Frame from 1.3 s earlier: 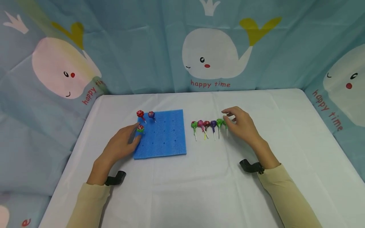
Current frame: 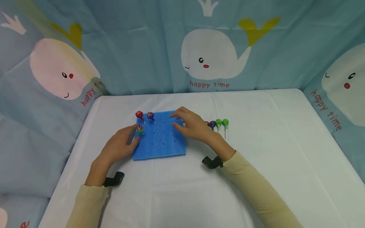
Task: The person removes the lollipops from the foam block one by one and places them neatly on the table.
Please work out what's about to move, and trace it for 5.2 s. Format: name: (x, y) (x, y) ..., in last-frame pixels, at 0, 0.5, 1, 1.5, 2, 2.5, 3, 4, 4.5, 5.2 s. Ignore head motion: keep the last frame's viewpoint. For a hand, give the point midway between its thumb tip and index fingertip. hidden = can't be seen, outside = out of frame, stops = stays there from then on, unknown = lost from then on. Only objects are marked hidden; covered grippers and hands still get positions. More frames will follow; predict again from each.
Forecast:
green lollipop: (139, 130) (139, 130) (139, 130) (139, 130) (139, 131) (139, 130) (139, 127) (147, 127) (160, 125) (184, 120)
right hand: (168, 121) (150, 127) (140, 128) (134, 129) (132, 132) (132, 131) (132, 128) (141, 128) (154, 126) (179, 121)

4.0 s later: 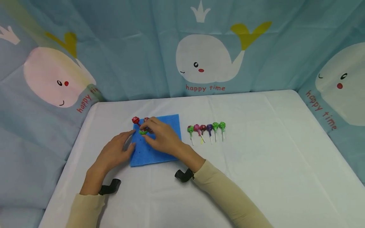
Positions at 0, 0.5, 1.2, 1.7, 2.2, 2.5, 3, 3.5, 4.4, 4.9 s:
green lollipop: (143, 132) (156, 129) (181, 124) (192, 123) (208, 120) (215, 118) (225, 120) (228, 123) stops
right hand: (138, 133) (150, 131) (176, 126) (188, 125) (204, 122) (212, 120) (221, 119) (225, 123) (225, 125) (225, 119)

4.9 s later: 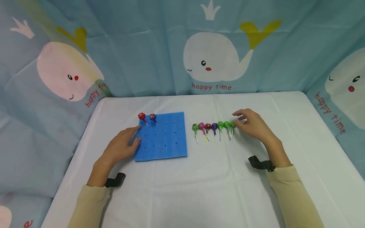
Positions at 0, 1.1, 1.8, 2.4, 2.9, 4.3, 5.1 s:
right hand: (231, 119) (202, 120) (177, 119) (158, 116) (149, 117) (146, 119) (146, 115)

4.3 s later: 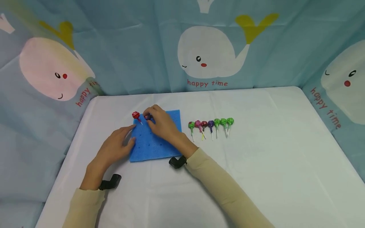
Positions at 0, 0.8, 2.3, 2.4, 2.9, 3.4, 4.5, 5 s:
purple lollipop: (147, 117) (147, 113) (204, 114) (209, 115) (225, 116) (238, 115) (237, 119) (237, 120)
right hand: (140, 118) (140, 115) (200, 115) (204, 116) (221, 116) (234, 115) (233, 120) (233, 119)

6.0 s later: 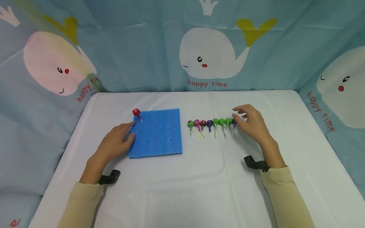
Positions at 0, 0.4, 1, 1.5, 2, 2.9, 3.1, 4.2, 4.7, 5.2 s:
red lollipop: (136, 112) (136, 112) (136, 112) (136, 112) (136, 112) (136, 112) (136, 112) (137, 114) (141, 108) (161, 110)
right hand: (231, 113) (221, 112) (197, 112) (174, 112) (157, 113) (134, 114) (130, 114) (131, 117) (134, 109) (154, 110)

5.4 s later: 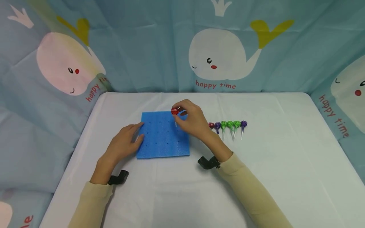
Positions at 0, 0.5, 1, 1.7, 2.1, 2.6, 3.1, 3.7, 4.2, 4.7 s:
red lollipop: (175, 111) (198, 113) (214, 114) (235, 116) (239, 116) (246, 117) (247, 119) (251, 121) stops
right hand: (169, 112) (193, 114) (211, 115) (232, 117) (235, 117) (242, 119) (244, 120) (249, 121) stops

